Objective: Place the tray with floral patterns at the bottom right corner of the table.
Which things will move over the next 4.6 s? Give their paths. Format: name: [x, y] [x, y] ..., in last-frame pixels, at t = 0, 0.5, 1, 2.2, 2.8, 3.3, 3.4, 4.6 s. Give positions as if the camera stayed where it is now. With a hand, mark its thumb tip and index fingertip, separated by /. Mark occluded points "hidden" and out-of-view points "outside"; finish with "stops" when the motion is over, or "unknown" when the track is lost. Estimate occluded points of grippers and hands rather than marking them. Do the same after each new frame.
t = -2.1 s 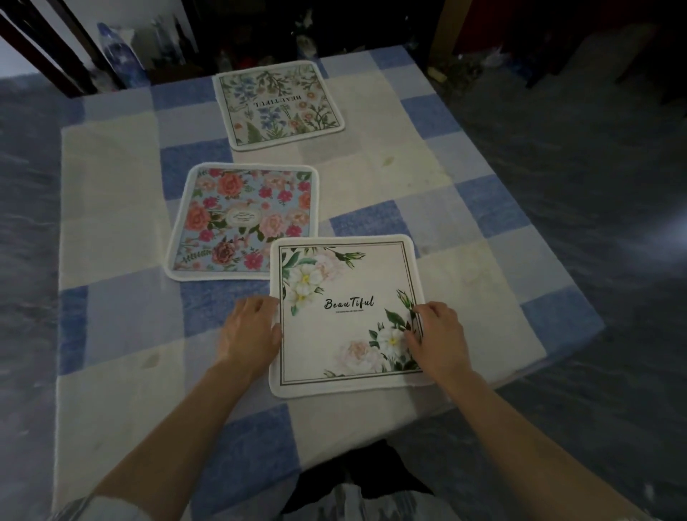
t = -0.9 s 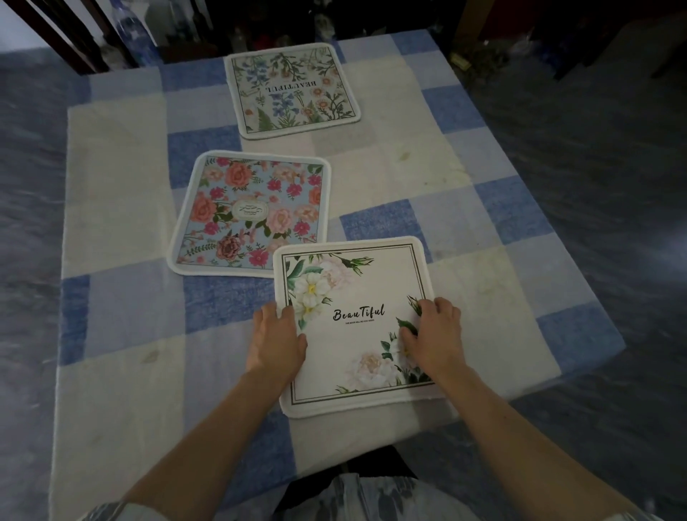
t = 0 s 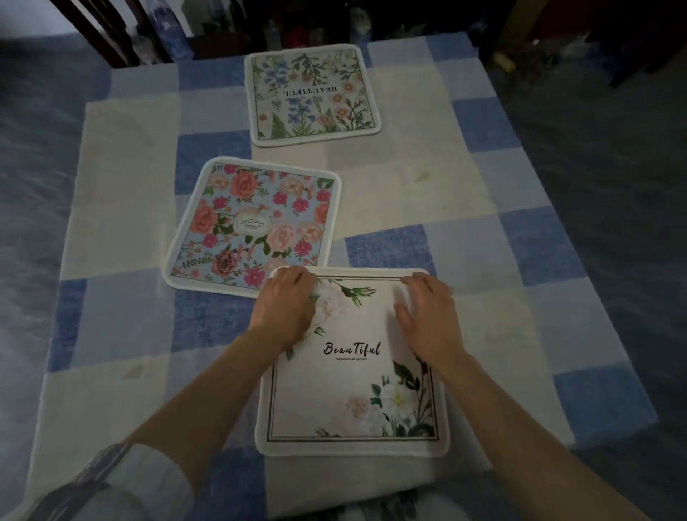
white floral tray with 'BeauTiful' script: [352, 356] [352, 359] [349, 381] [338, 396] stops
left hand: [309, 297]/[311, 281] [302, 278]/[308, 271] [280, 304]/[287, 297] [268, 327]/[269, 314] [241, 305]/[244, 295] [240, 297]/[244, 292] [241, 289]/[246, 286] [262, 314]/[271, 306]
right hand: [401, 304]/[405, 282] [408, 277]/[400, 272] [389, 285]/[383, 286] [376, 319]/[370, 302] [335, 290]/[335, 274] [317, 292]/[316, 283] [317, 287]/[317, 276] [373, 300]/[359, 294]

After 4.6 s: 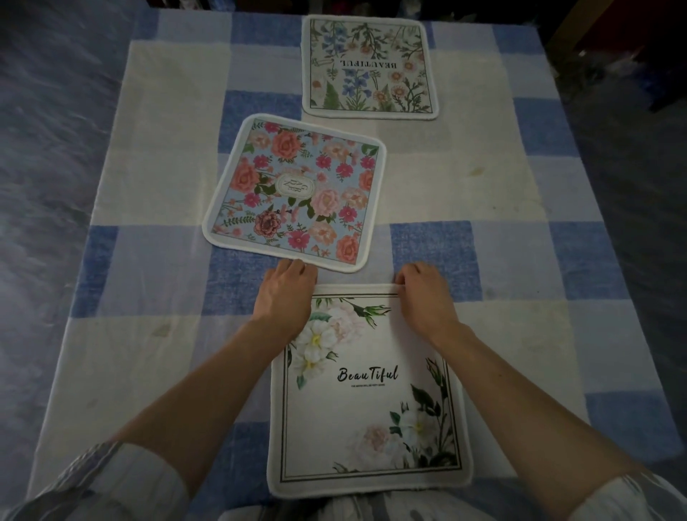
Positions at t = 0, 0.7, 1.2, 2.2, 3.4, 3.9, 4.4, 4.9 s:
left hand: [299, 289]/[309, 282] [299, 301]/[292, 296] [300, 397]/[292, 383] [295, 505]/[299, 504] [299, 510]/[311, 495] [286, 512]/[300, 503] [298, 511]/[306, 503] [317, 492]/[312, 469]
right hand: [413, 291]/[400, 283] [413, 294]/[410, 282] [421, 382]/[422, 359] [442, 492]/[420, 460] [444, 491]/[436, 476] [443, 491]/[432, 477] [444, 486]/[437, 479] [423, 485]/[427, 453]

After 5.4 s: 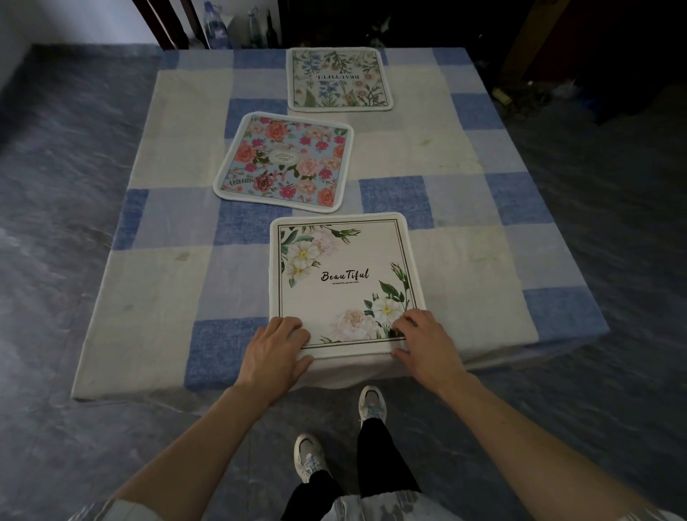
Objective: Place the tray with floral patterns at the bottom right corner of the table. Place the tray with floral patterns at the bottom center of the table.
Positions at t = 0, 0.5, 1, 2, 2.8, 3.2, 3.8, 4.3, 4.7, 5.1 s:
left hand: [311, 359]/[305, 342] [303, 325]/[292, 301] [278, 281]/[260, 259] [56, 232]/[51, 199] outside/[0, 92] [70, 57]/[80, 57] [220, 54]/[226, 66] [265, 33]/[267, 42] [298, 64]/[300, 69] [337, 107]/[343, 108]
right hand: [391, 352]/[392, 326] [387, 338]/[393, 302] [365, 275]/[376, 241] [170, 248]/[189, 221] [42, 137]/[52, 121] [138, 122]/[158, 123] [224, 131]/[239, 132] [232, 93]/[245, 96] [277, 115]/[290, 117] [319, 146]/[333, 151]

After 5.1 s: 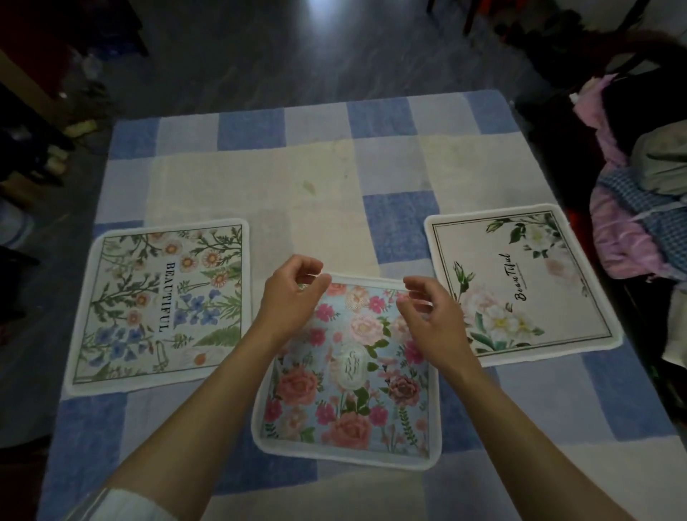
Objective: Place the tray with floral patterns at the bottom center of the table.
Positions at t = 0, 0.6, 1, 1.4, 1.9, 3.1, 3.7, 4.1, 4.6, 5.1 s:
blue tray with pink roses: [350, 366] [352, 368] [351, 370] [350, 368] [353, 402] outside outside outside [381, 509] [378, 490]
left hand: [326, 273]/[323, 266] [334, 279]/[335, 264] [327, 282]/[330, 271] [314, 296]/[324, 288] [305, 341]/[313, 339] outside outside [319, 516]/[338, 519] [319, 447]/[334, 436] [337, 426]/[340, 398]
right hand: [400, 297]/[404, 279] [389, 289]/[392, 271] [399, 288]/[397, 283] [409, 295]/[406, 293] [427, 346]/[423, 346] outside outside [472, 490]/[471, 494] [438, 419]/[436, 419] [425, 406]/[421, 383]

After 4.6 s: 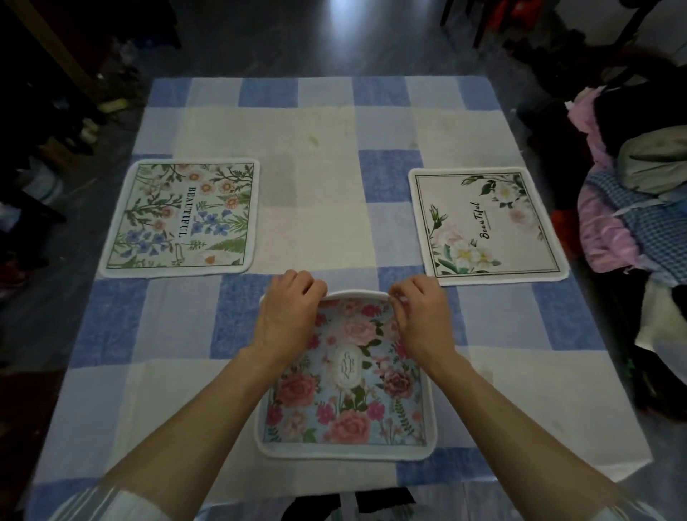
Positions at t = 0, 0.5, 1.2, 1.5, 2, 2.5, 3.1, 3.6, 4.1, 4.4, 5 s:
blue tray with pink roses: [347, 366] [347, 363] [347, 364] [345, 365] [346, 372] [345, 376] [343, 374] [342, 385] stops
left hand: [301, 310]/[313, 299] [318, 306]/[322, 288] [317, 336]/[315, 309] [303, 367]/[303, 339] [301, 439]/[303, 408] [279, 475]/[283, 454] [273, 469]/[281, 455] [277, 496]/[287, 474] [285, 483]/[286, 468] [287, 489]/[292, 475] [290, 479]/[291, 459]
right hand: [398, 299]/[396, 297] [391, 297]/[390, 282] [384, 341]/[394, 305] [388, 365]/[402, 333] [382, 437]/[386, 396] [375, 464]/[370, 448] [371, 462]/[374, 461] [376, 471]/[382, 477] [383, 475]/[386, 467] [388, 476]/[394, 468] [404, 472]/[404, 450]

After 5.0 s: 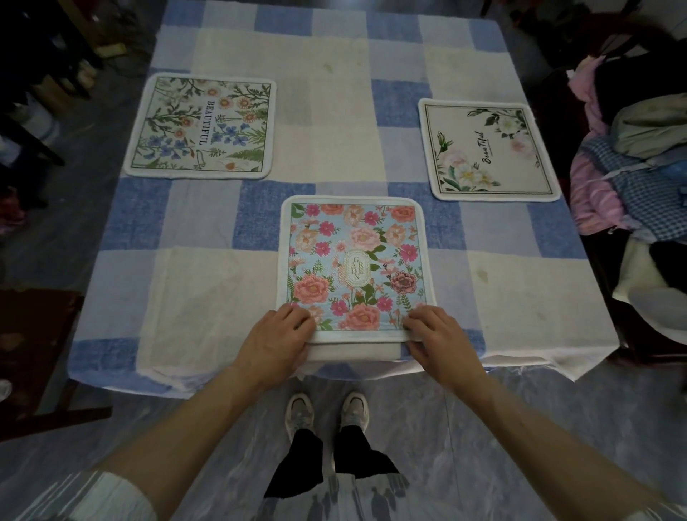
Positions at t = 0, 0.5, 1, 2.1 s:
right hand: [407, 343]/[408, 326] [409, 348]/[411, 337] [417, 346]/[418, 339] [407, 342]/[409, 324]

